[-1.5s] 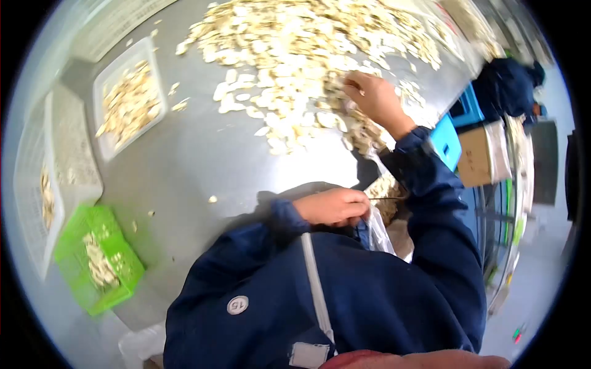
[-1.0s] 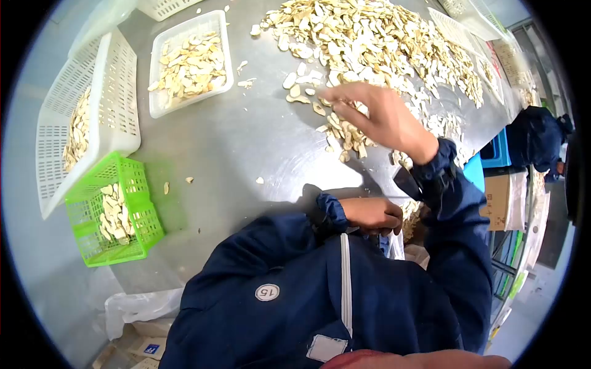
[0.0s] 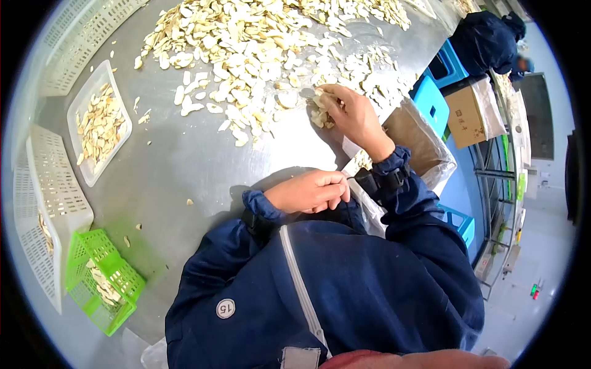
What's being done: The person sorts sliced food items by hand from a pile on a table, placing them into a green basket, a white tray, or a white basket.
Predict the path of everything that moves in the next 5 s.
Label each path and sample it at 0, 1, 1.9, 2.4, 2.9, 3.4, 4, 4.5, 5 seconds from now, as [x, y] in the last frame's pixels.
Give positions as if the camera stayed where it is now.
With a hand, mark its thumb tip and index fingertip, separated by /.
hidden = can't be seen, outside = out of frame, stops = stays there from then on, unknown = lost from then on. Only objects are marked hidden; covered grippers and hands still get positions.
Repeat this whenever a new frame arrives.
left hand: [343, 189]/[344, 201] [340, 182]/[342, 194] [349, 187]/[351, 184] [360, 194]/[349, 205] [359, 193]/[350, 190] [350, 200]/[345, 205] [337, 163]/[341, 178] [342, 174]/[343, 189] [340, 172]/[342, 186]
right hand: [325, 100]/[323, 92] [295, 107]/[291, 96] [366, 54]/[375, 37] [303, 84]/[285, 73] [287, 106]/[266, 94] [339, 130]/[335, 120] [357, 96]/[352, 85] [313, 129]/[309, 120] [362, 85]/[358, 78]

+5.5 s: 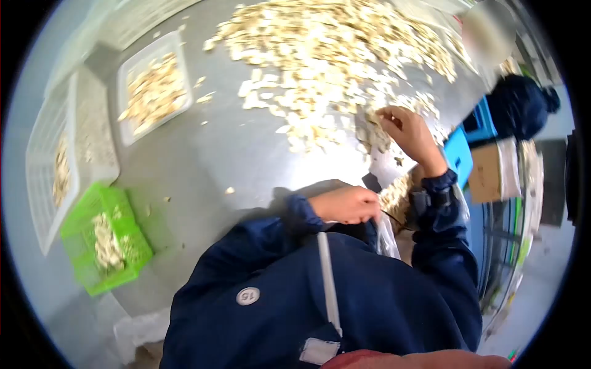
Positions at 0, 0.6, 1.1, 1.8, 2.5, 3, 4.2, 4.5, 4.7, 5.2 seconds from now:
left hand: [379, 210]/[375, 221] [376, 229]/[366, 234] [375, 220]/[367, 231] stops
right hand: [383, 121]/[381, 115] [356, 145]/[350, 138] [418, 143]/[423, 130] [424, 138]/[426, 134] [424, 127]/[422, 121] [416, 144]/[415, 138] [396, 161]/[400, 152] [423, 163]/[421, 155] [428, 149]/[427, 142] [418, 140]/[418, 134]

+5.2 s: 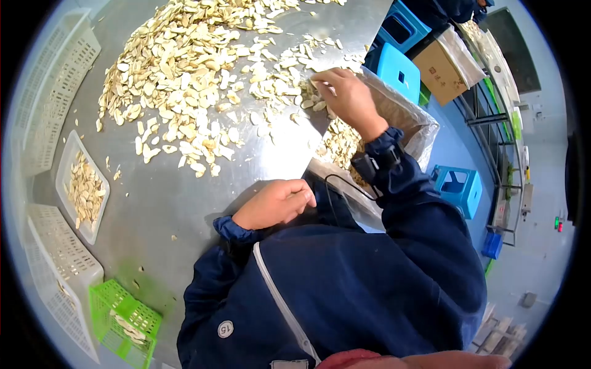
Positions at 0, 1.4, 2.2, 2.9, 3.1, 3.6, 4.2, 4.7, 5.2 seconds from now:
handful of pale root slices: hidden hidden hidden hidden hidden [285, 197] hidden hidden [255, 170]
left hand: [309, 194]/[312, 207] [307, 191]/[310, 203] [309, 190]/[312, 202] [306, 187]/[311, 198] [303, 183]/[309, 195] [296, 176]/[305, 187] [296, 176]/[304, 189] [287, 167]/[298, 179] [246, 146]/[268, 149]
right hand: [319, 86]/[317, 80] [308, 95]/[308, 86] [315, 77]/[311, 70] [284, 69]/[285, 63] [288, 67]/[289, 68] [283, 68]/[282, 60] [253, 92]/[257, 80] [283, 70]/[283, 66] [257, 69]/[262, 65]

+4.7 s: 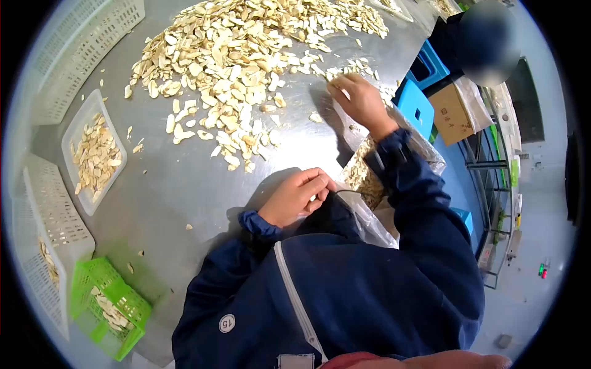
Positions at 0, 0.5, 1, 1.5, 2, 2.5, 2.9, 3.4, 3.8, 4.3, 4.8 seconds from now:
handful of pale root slices: hidden [294, 175] [297, 178] [296, 179] [296, 177] [296, 177] [284, 171] [287, 173] [292, 179] [299, 187] [294, 173]
left hand: [325, 177]/[333, 190] [290, 150]/[310, 158] [297, 154]/[310, 156] [300, 161]/[308, 162] [293, 153]/[307, 158] [292, 153]/[305, 158] [278, 157]/[300, 150] [282, 156]/[300, 151] [287, 154]/[303, 155] [303, 159]/[319, 159] [279, 143]/[305, 147]
right hand: [333, 89]/[332, 85] [308, 81]/[312, 78] [280, 98]/[267, 85] [247, 80]/[243, 74] [259, 87]/[256, 78] [264, 97]/[253, 92] [263, 127]/[259, 122] [244, 102]/[242, 93] [289, 134]/[284, 132] [269, 95]/[266, 83] [291, 112]/[283, 107]

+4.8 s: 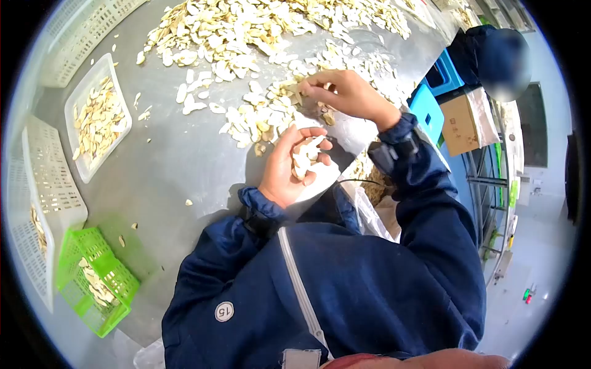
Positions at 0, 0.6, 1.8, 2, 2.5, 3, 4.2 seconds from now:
handful of pale root slices: [306, 157] [314, 170] [321, 197] [320, 201] [322, 195] [316, 176] [315, 168]
left hand: [294, 125]/[321, 132] [321, 144]/[336, 149] [343, 183]/[348, 193] [344, 187]/[347, 199] [341, 177]/[345, 192] [325, 149]/[337, 163] [317, 139]/[328, 154]
right hand: [310, 95]/[302, 89] [296, 87]/[295, 77] [311, 101]/[300, 88] [304, 99]/[293, 83] [300, 106]/[299, 100] [304, 103]/[300, 91] [340, 119]/[333, 107]

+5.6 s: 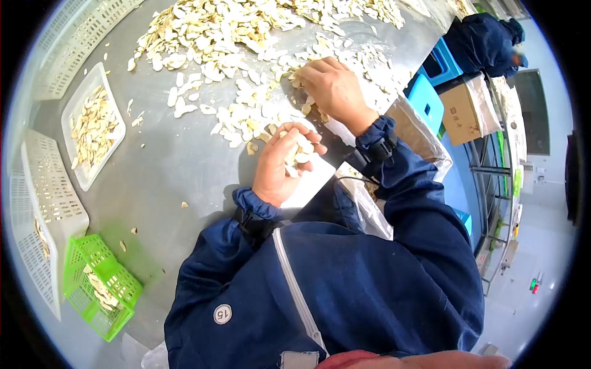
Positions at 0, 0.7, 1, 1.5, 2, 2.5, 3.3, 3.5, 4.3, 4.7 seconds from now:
handful of pale root slices: [296, 153] [300, 157] [299, 157] [304, 164] [308, 173] [315, 181] [314, 175] [316, 181] [309, 170] [309, 170]
left hand: [291, 131]/[303, 129] [292, 129]/[311, 136] [292, 130]/[309, 136] [303, 132]/[313, 137] [316, 140]/[321, 152] [328, 155]/[332, 169] [322, 145]/[332, 162] [334, 157]/[336, 171] [319, 146]/[323, 156] [319, 145]/[324, 157]
right hand: [306, 79]/[300, 73] [336, 93]/[338, 85] [338, 88]/[342, 91] [330, 127]/[329, 133] [339, 115]/[338, 108] [322, 115]/[316, 105] [327, 121]/[322, 109] [326, 122]/[323, 108] [348, 104]/[346, 90] [322, 99]/[314, 88]

